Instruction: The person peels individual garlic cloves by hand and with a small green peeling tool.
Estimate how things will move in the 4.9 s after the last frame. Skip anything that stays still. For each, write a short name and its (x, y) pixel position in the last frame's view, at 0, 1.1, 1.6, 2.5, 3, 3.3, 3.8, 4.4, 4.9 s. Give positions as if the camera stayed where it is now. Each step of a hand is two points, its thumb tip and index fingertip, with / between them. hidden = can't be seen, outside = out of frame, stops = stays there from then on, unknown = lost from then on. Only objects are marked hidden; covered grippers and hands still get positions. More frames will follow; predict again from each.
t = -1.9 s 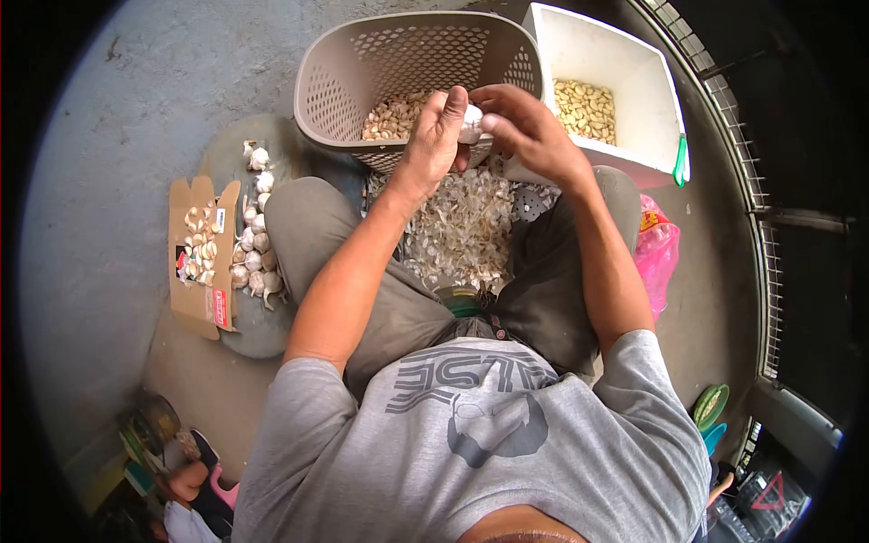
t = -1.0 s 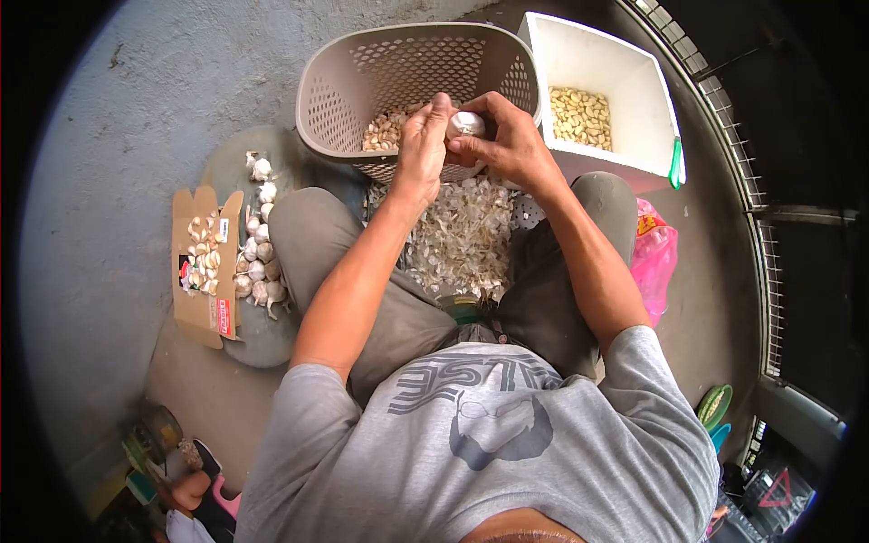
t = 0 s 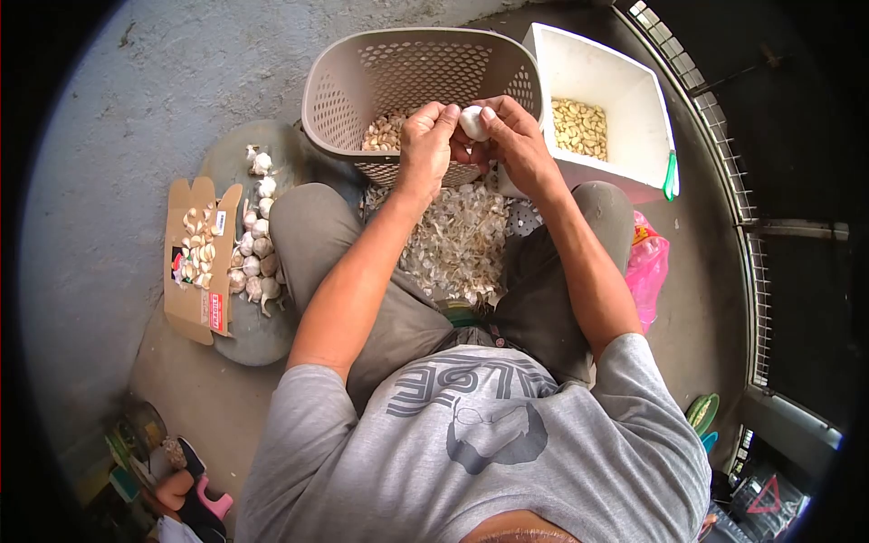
left hand: (455, 104)/(467, 118) (464, 109)/(482, 120) (462, 107)/(476, 116) (466, 111)/(477, 114) (470, 113)/(480, 117) (467, 110)/(480, 117) (467, 115)/(478, 116) (472, 120)/(484, 122) (451, 108)/(466, 112)
right hand: (488, 109)/(473, 109) (492, 109)/(490, 112) (488, 126)/(493, 122) (504, 125)/(508, 126) (501, 122)/(508, 120) (471, 138)/(478, 121) (490, 125)/(481, 116) (494, 119)/(488, 122) (484, 124)/(476, 113)

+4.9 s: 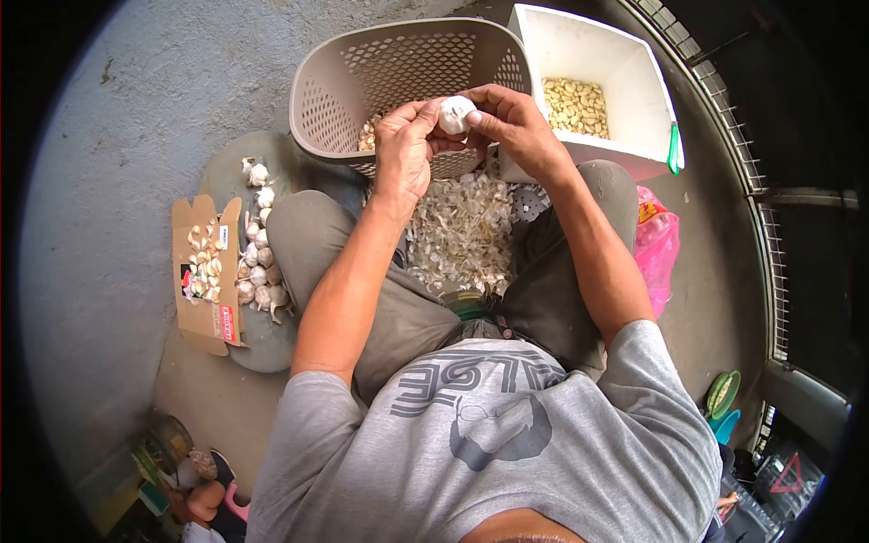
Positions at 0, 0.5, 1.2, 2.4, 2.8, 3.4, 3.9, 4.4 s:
white garlic bulb: (456, 115) (452, 115) (467, 128) (419, 100) (425, 101) stops
green utility knife: (673, 149) (673, 149) (673, 149) (461, 104) (468, 108) (478, 116) (492, 145) (490, 131)
left hand: (431, 101)/(447, 103) (432, 97)/(453, 100) (458, 106)/(472, 112) (406, 71)/(427, 84) (406, 71)/(437, 86) (402, 71)/(435, 80) (412, 75)/(444, 87) (411, 79)/(439, 79)
right hand: (465, 114)/(457, 102) (468, 119)/(457, 104) (669, 122)/(683, 107) (460, 113)/(447, 93) (471, 128)/(455, 106) (459, 117)/(453, 108) (461, 133)/(444, 126) (462, 118)/(456, 113)

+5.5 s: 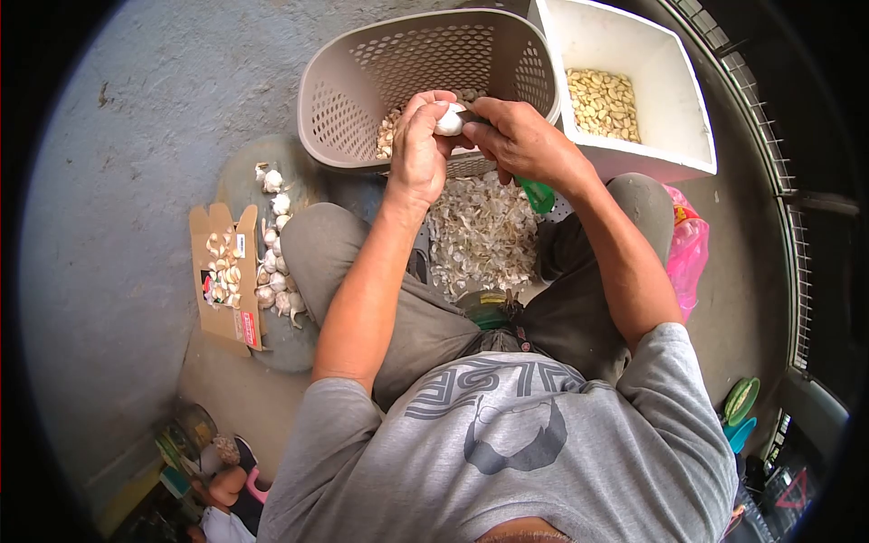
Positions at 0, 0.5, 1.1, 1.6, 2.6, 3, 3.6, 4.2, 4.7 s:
green utility knife: (513, 166) (515, 178) (516, 171) (481, 135) (471, 135) (516, 163) (498, 151) (503, 118) (487, 123)
left hand: (436, 104)/(453, 98) (442, 105)/(450, 98) (432, 103)/(442, 95) (435, 107)/(442, 100) (435, 103)/(447, 106) (427, 98)/(436, 105) (421, 96)/(445, 103) (430, 98)/(443, 109) (442, 93)/(451, 112)
right hand: (470, 128)/(475, 134) (466, 137)/(469, 145) (475, 128)/(484, 127) (474, 142)/(477, 134) (466, 145)/(471, 138) (476, 140)/(484, 137) (446, 140)/(463, 114) (492, 114)/(482, 100) (508, 127)/(484, 110)

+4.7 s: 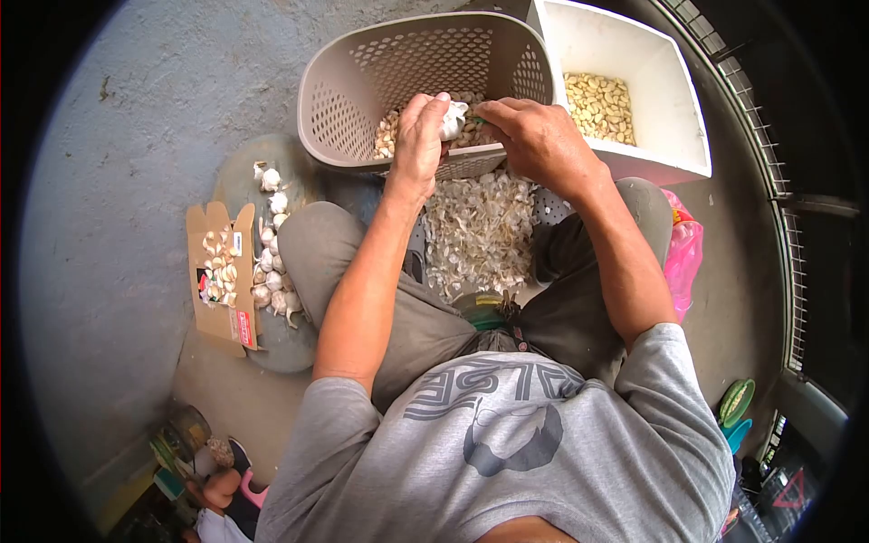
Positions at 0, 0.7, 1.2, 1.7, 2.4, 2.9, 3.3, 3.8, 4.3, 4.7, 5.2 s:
white garlic bulb: (451, 119) (464, 131) (463, 134) (468, 139) (464, 143) (464, 151) (464, 151) (463, 133) (450, 131) (459, 139) (457, 138)
green utility knife: (486, 124) (506, 133) (506, 134) (539, 151) (509, 143) (526, 166) (523, 170) (515, 159) (508, 150) (511, 152) (494, 139)
left hand: (443, 94)/(451, 112) (455, 101)/(466, 121) (458, 102)/(471, 122) (468, 114)/(466, 136) (467, 112)/(473, 127) (469, 120)/(474, 139) (468, 118)/(468, 137) (460, 111)/(453, 129) (445, 101)/(455, 120) (442, 94)/(467, 117) (428, 95)/(461, 119)
right hand: (507, 128)/(484, 111) (494, 137)/(483, 123) (492, 141)/(480, 124) (507, 153)/(505, 148) (494, 150)/(490, 130) (490, 157)/(489, 165) (481, 158)/(486, 170) (469, 151)/(482, 143) (494, 163)/(491, 148) (470, 125)/(488, 128) (463, 143)/(468, 120)

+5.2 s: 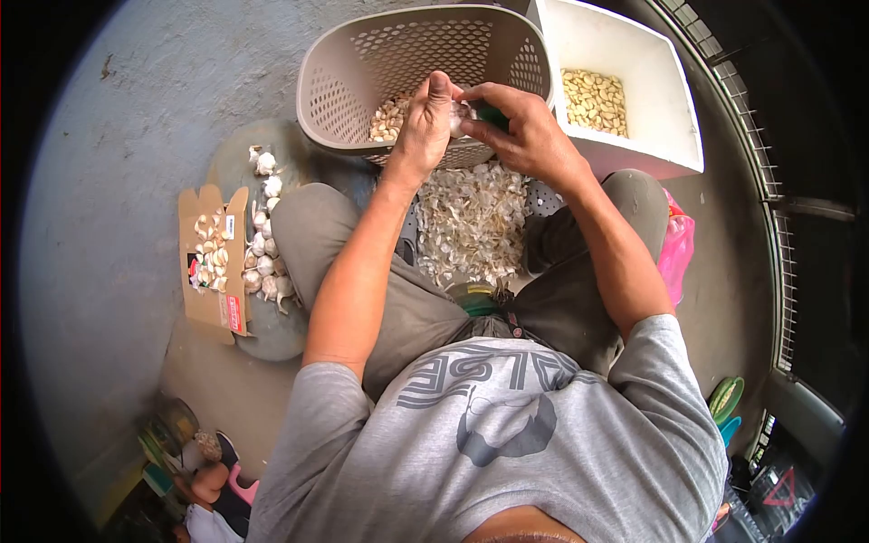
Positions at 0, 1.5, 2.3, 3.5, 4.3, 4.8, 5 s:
white garlic bulb: (458, 118) (476, 104) (476, 97) (489, 105) (481, 130) (491, 117) (479, 111)
green utility knife: (494, 119) (509, 136) (509, 131) (532, 133) (523, 142) (532, 135) (525, 134)
left hand: (432, 75)/(461, 102) (458, 104)/(461, 102) (457, 100)/(456, 97) (467, 113)/(473, 107) (460, 121)/(462, 118) (471, 133)/(474, 107) (488, 133)/(480, 95)
right hand: (464, 122)/(469, 101) (468, 121)/(472, 99) (464, 109)/(479, 85) (501, 108)/(478, 85) (486, 127)/(475, 109) (502, 113)/(486, 92) (491, 101)/(483, 93)

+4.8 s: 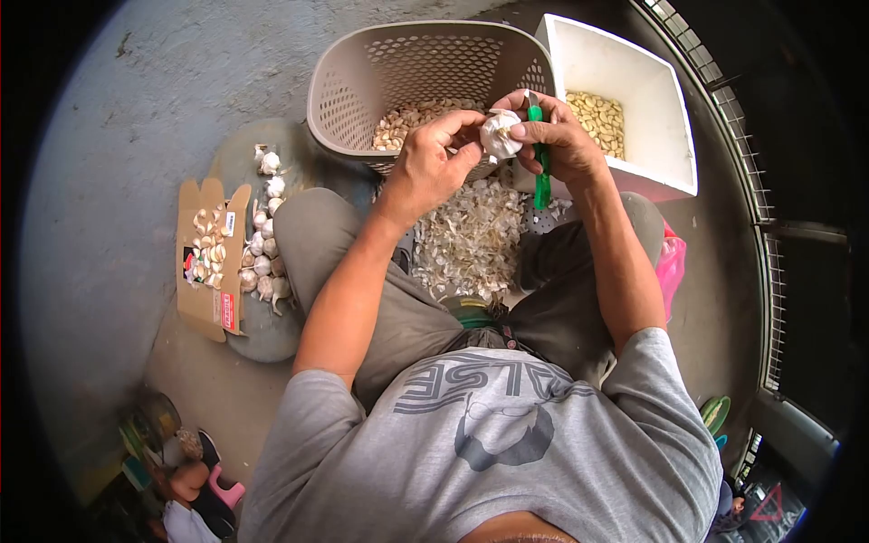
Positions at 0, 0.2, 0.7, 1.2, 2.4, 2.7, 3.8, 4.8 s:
white garlic bulb: (501, 134) (490, 128) (469, 118) (477, 114) hidden hidden (374, 386) (338, 203)
green utility knife: (539, 155) (532, 153) (532, 140) (517, 125) (603, 185) (588, 181) (529, 166) (500, 203)
left hand: (481, 148)/(485, 124) (497, 150)/(492, 113) (481, 130)/(472, 100) (494, 134)/(485, 95) (496, 236)/(495, 230) (442, 285)/(442, 284) (383, 382)/(374, 387) (362, 218)/(334, 176)
right hand: (513, 131)/(498, 110) (503, 119)/(495, 111) (504, 122)/(498, 118) (517, 129)/(513, 114) (564, 133)/(568, 128) (577, 128)/(583, 128) (504, 155)/(503, 149) (472, 191)/(460, 170)

